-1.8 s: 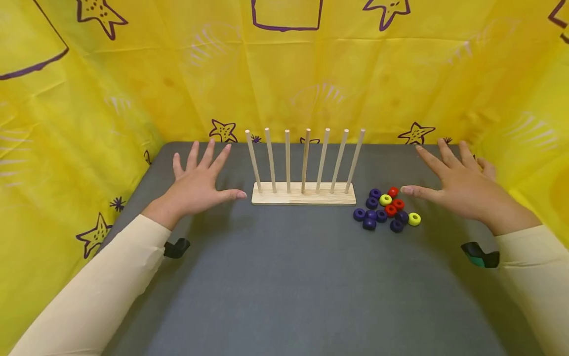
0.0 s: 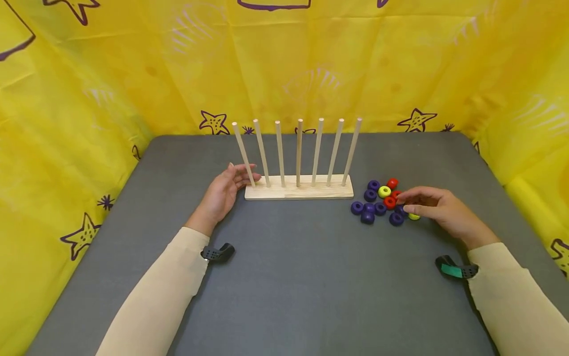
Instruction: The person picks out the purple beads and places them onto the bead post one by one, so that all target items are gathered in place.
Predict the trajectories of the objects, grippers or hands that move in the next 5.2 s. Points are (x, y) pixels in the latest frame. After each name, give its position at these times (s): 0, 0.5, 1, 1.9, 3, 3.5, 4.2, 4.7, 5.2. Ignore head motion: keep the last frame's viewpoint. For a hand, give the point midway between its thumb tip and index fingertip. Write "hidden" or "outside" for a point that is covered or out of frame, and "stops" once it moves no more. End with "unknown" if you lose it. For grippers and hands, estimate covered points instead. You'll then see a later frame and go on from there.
purple bead: (401, 210) (403, 210) (404, 208) (389, 167) (362, 130) (356, 134) (340, 195) stops
right hand: (402, 204) (398, 209) (403, 210) (388, 168) (360, 131) (353, 133) (354, 136) (380, 128) (412, 136)

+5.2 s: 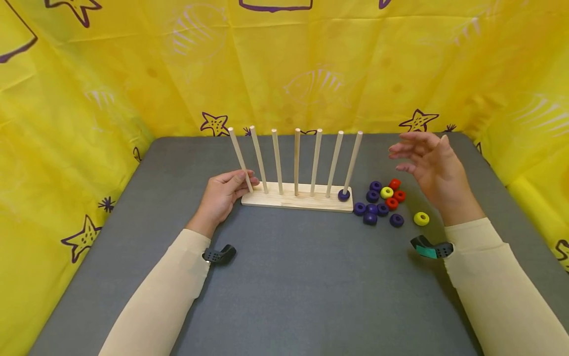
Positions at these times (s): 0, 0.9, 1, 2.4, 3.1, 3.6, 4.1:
purple bead: (375, 186) (375, 186) (375, 186) (382, 170) (383, 151) (377, 130) (364, 128)
right hand: (416, 135) (388, 167) (381, 173) (378, 169) (379, 151) (373, 129) (359, 127)

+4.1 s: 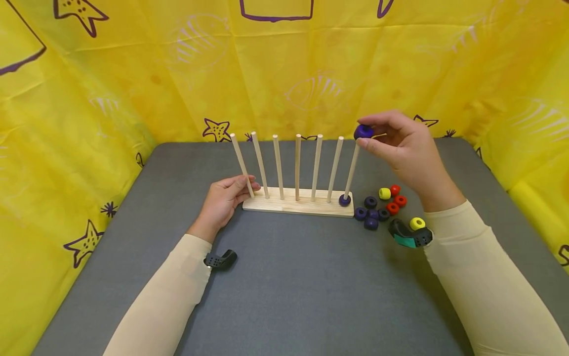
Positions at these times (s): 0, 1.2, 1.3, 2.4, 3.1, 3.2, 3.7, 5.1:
purple bead: (364, 133) (346, 196) stops
purple bead: (370, 202) (370, 202) (370, 202) (370, 202) (370, 202) (370, 202) (372, 201) (382, 175)
right hand: (359, 132) (381, 120) (387, 119) (390, 168) (369, 194) (367, 197) (368, 200) (377, 177)

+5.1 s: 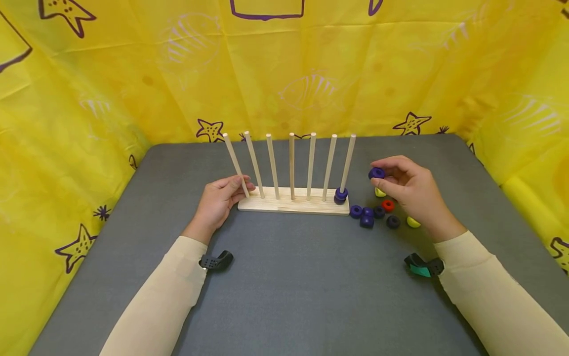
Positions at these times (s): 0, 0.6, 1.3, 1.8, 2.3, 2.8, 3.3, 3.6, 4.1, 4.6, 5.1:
purple bead: (376, 173) (370, 153) (357, 134) (354, 132) (342, 188) stops
right hand: (372, 175) (366, 154) (352, 133) (348, 131) (351, 131) (366, 140) (398, 152) (396, 162) (368, 187) (362, 207) (361, 207)

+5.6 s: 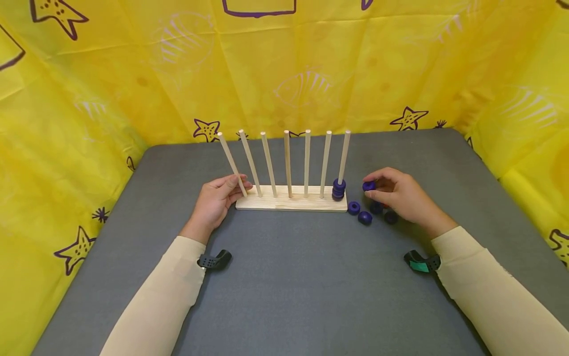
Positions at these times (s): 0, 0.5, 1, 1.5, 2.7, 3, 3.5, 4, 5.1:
purple bead: (369, 186) (372, 167) (368, 138) (353, 127) (338, 180) stops
right hand: (363, 188) (367, 169) (364, 137) (349, 127) (353, 120) (376, 110) (384, 137) (378, 177) (370, 203)

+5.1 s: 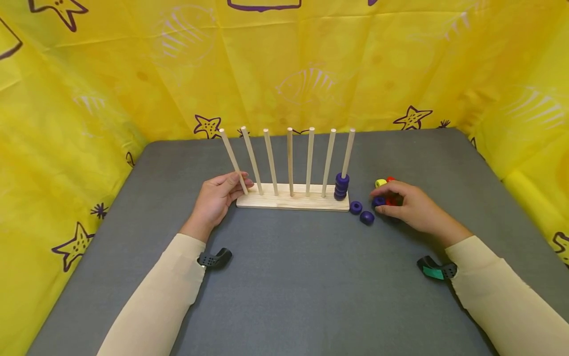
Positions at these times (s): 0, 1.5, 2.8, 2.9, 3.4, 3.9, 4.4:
purple bead: (379, 202) (381, 151) (355, 126) (353, 127) (344, 173) stops
right hand: (373, 203) (376, 154) (348, 127) (347, 128) (349, 129) (361, 119) (386, 119)

